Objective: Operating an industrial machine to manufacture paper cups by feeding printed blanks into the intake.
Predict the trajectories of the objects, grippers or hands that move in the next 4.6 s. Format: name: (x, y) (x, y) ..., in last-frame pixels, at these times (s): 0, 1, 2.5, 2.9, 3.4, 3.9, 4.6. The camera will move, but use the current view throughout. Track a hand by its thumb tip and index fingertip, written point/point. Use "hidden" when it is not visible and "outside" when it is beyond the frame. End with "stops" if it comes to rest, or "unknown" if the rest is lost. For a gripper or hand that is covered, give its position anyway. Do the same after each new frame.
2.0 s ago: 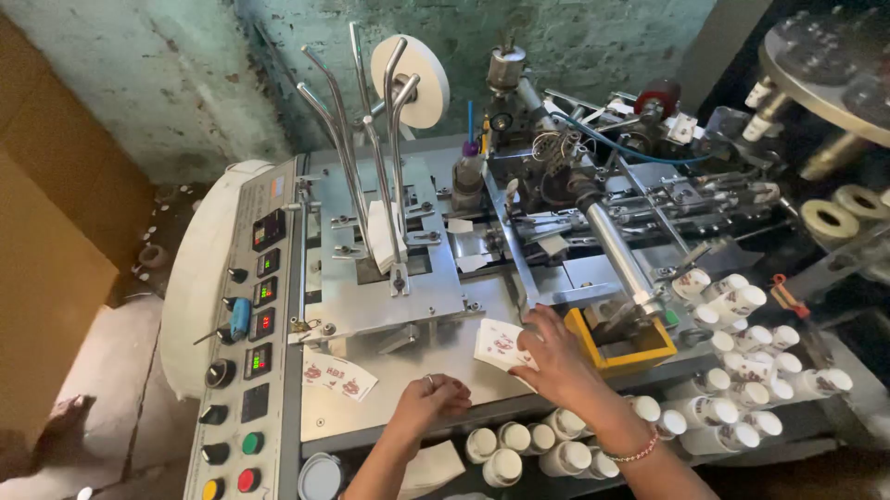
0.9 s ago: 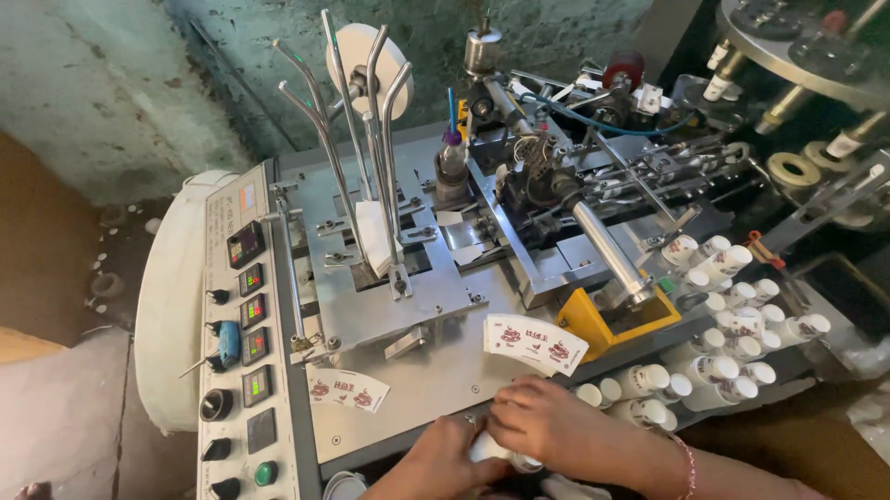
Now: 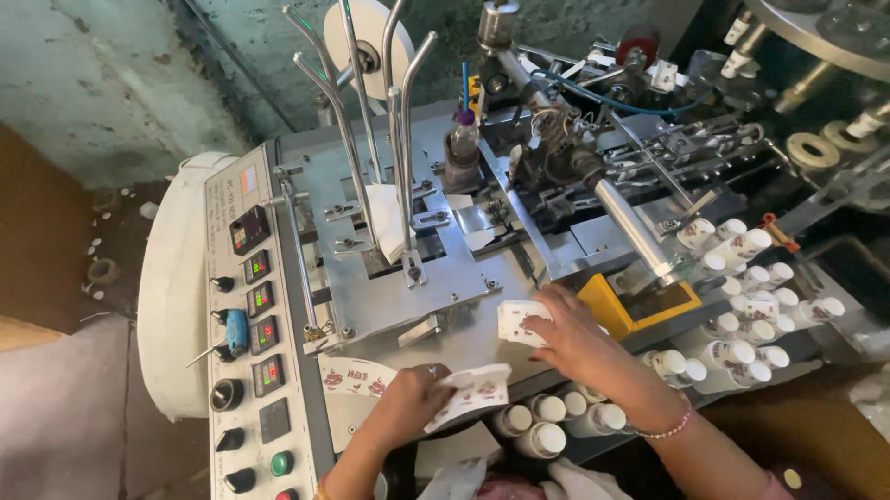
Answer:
bunch of printed paper cup blanks: (469, 392) (433, 393) hidden hidden hidden hidden hidden
bunch of printed paper cup blanks: (527, 322) (454, 478) (435, 390) (402, 405) stops
bunch of printed paper cup blanks: hidden hidden (528, 324) (513, 360) (519, 352) (485, 456) (465, 445)
left hand: (454, 390)/(451, 380) (490, 485)/(489, 467) (450, 419)/(426, 388) (487, 394)/(473, 387) (486, 403)/(490, 394) (491, 478)/(480, 465) (467, 460)/(464, 433)
right hand: (524, 360)/(520, 336) (509, 469)/(507, 449) (538, 352)/(531, 325) (528, 376)/(525, 351) (524, 376)/(533, 358) (514, 463)/(512, 445) (452, 419)/(472, 416)

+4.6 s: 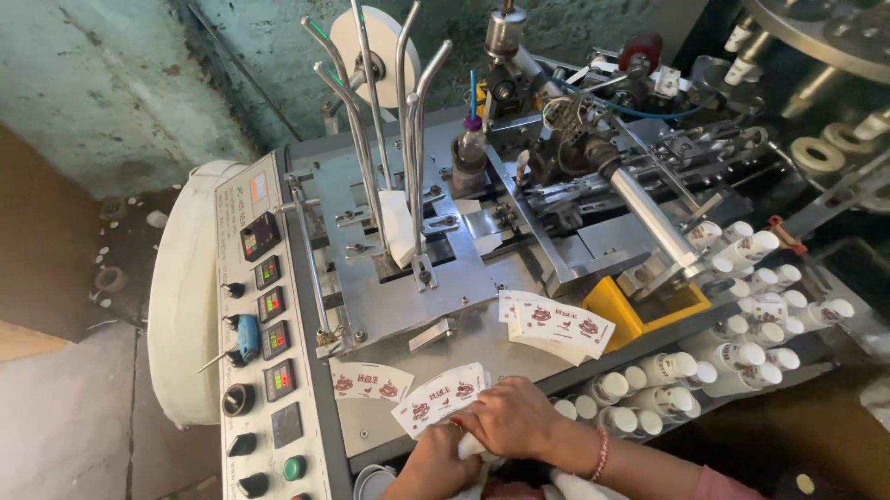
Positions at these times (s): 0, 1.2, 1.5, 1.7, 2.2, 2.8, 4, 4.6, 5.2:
bunch of printed paper cup blanks: (473, 444) (444, 395) (444, 395) (444, 395) (444, 395) hidden hidden hidden hidden
bunch of printed paper cup blanks: hidden (476, 325) (421, 292) (430, 291) (430, 306) (464, 395) (452, 387) (436, 387) (436, 387)
bunch of printed paper cup blanks: hidden hidden hidden hidden hidden (552, 319) (535, 323) (494, 414) (477, 428)
left hand: (475, 459)/(472, 432) (446, 335)/(424, 301) (406, 304)/(398, 290) (410, 306)/(406, 292) (421, 321)/(415, 306) (479, 418)/(460, 383) (458, 416)/(422, 377) (481, 445)/(481, 424) (490, 454)/(464, 417)
right hand: (460, 418)/(480, 415) (515, 338)/(512, 313) (453, 299)/(446, 277) (448, 302)/(443, 282) (442, 306)/(445, 292) (478, 410)/(465, 382) (548, 347)/(542, 320) (511, 438)/(509, 408) (492, 436)/(476, 407)

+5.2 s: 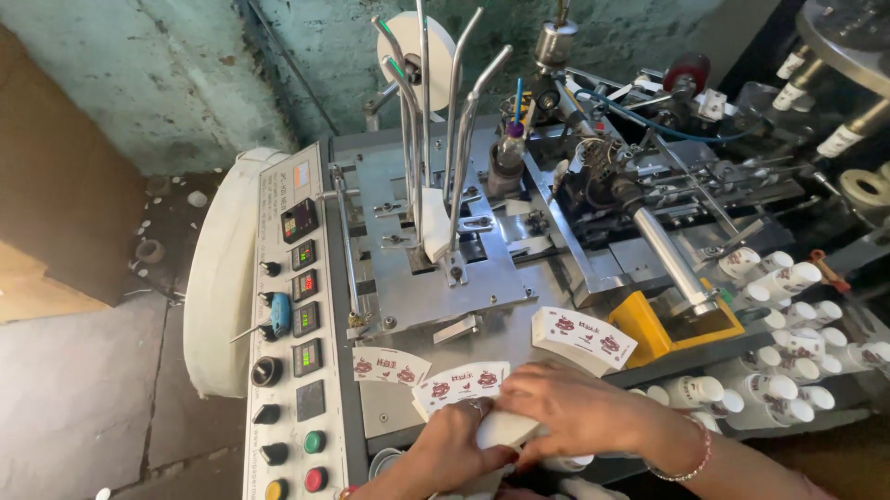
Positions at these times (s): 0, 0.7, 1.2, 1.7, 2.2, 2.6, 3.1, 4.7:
bunch of printed paper cup blanks: (503, 429) (462, 360) hidden hidden hidden hidden hidden hidden
thick stack of printed paper cup blanks: hidden (469, 405) (489, 386) (493, 368) (484, 390) (414, 260) (450, 311) (455, 199)
left hand: (514, 456)/(488, 418) (469, 374)/(461, 371) (480, 423)/(475, 372) (487, 394)/(472, 354) (448, 392)/(459, 360) (472, 317)/(449, 255) (416, 314)/(385, 262) (532, 158)/(508, 135)
right hand: (521, 438)/(506, 407) (480, 374)/(475, 353) (502, 420)/(491, 373) (500, 396)/(491, 336) (498, 416)/(488, 355) (456, 353)/(456, 323) (486, 336)/(483, 311) unknown

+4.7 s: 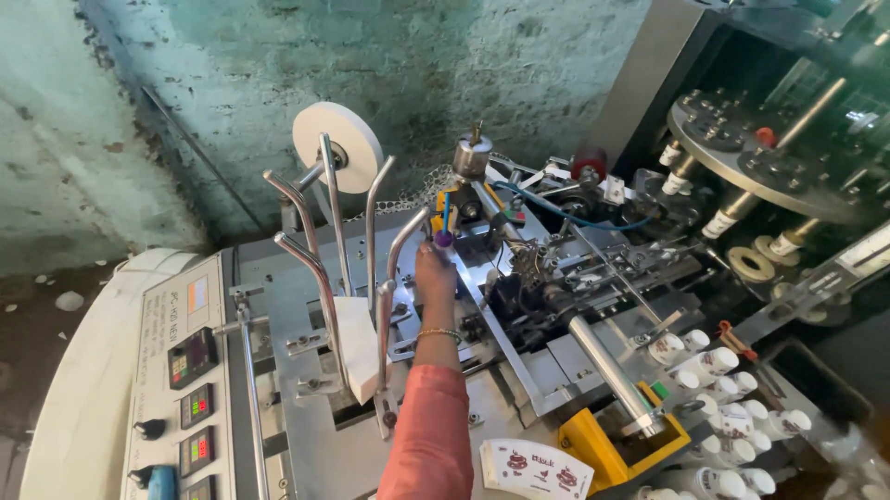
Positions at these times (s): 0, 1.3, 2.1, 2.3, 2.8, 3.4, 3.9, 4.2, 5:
plastic squeeze bottle with purple cap and blue nozzle: (442, 256) (569, 317) (444, 258) (444, 261) (445, 271) stops
bunch of printed paper cup blanks: (537, 468) (537, 468) (537, 468) (537, 468) (521, 447) (527, 444) outside outside outside
left hand: (455, 263)/(430, 241) (550, 292)/(557, 294) (452, 252)/(436, 241) (448, 264)/(435, 259) (465, 475)/(461, 461) outside outside outside outside

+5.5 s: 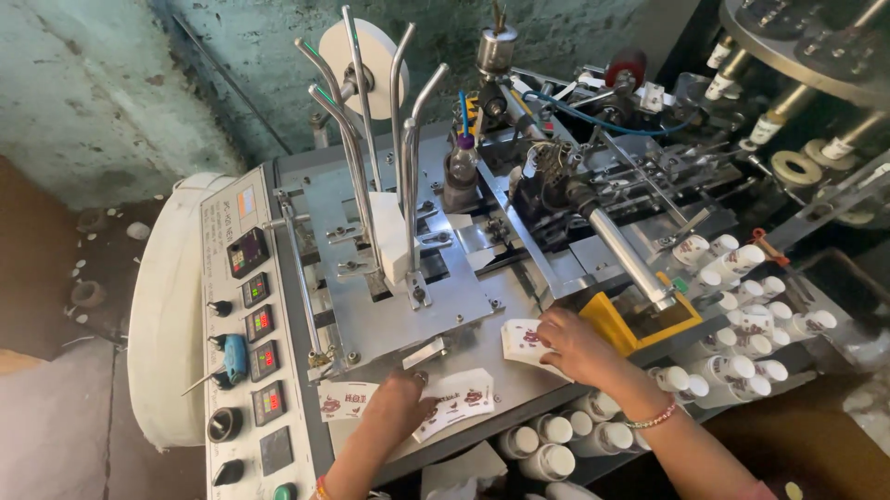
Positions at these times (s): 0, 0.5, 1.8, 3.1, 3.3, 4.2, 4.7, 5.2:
bunch of printed paper cup blanks: (528, 339) (490, 418) (446, 392) (441, 401) (441, 401) hidden hidden hidden
bunch of printed paper cup blanks: hidden hidden hidden (484, 463) (473, 477) (441, 410) (447, 393) (435, 399)
bunch of printed paper cup blanks: hidden hidden hidden hidden hidden hidden (559, 347) (547, 332)
left hand: (438, 400)/(428, 386) (497, 437)/(502, 434) (447, 413)/(434, 411) (483, 469)/(483, 463) (489, 484)/(470, 470) (451, 432)/(451, 417) (451, 427)/(420, 385) (459, 401)/(450, 402)
right hand: (544, 361)/(541, 340) (516, 448)/(525, 429) (457, 409)/(464, 374) (518, 463)/(515, 436) (512, 468)/(503, 452) (488, 412)/(462, 388) (486, 378)/(483, 363) (550, 363)/(552, 341)

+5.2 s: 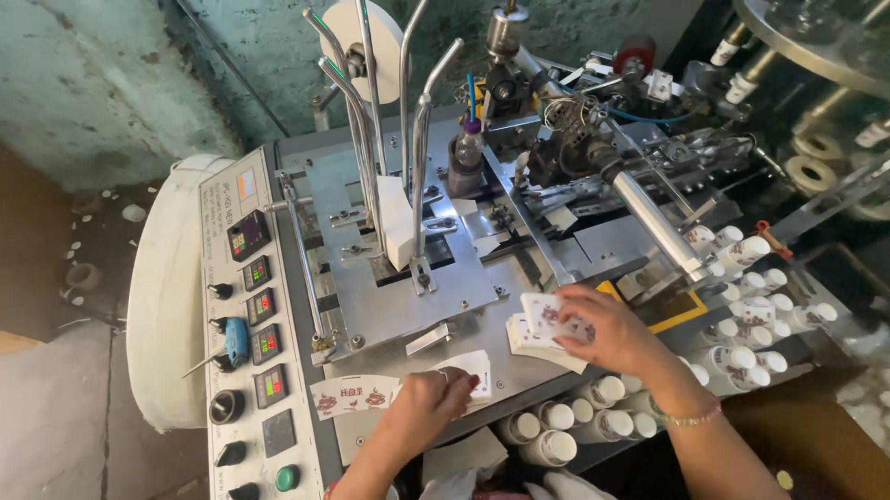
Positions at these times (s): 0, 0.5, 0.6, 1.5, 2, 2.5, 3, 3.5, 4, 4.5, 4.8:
bunch of printed paper cup blanks: (556, 318) (487, 445) (493, 457) (452, 369) (458, 374) (444, 377) (444, 377) (444, 377) (444, 377) hidden hidden
bunch of printed paper cup blanks: hidden hidden hidden hidden (540, 330) (559, 347) outside outside (508, 469) (447, 356) (461, 378)
left hand: (466, 384)/(457, 384) (495, 458)/(485, 448) (501, 475)/(492, 465) (458, 392)/(441, 393) (457, 400)/(422, 356) (490, 412)/(486, 406) outside outside (518, 479)/(499, 459) (455, 373)/(430, 347) (457, 410)/(440, 365)
right hand: (559, 349)/(561, 326) (519, 447)/(510, 428) (524, 466)/(514, 452) (491, 368)/(461, 346) (539, 340)/(536, 326) (563, 375)/(564, 350) outside outside (502, 450)/(522, 451) (460, 362)/(456, 332) (478, 410)/(467, 357)

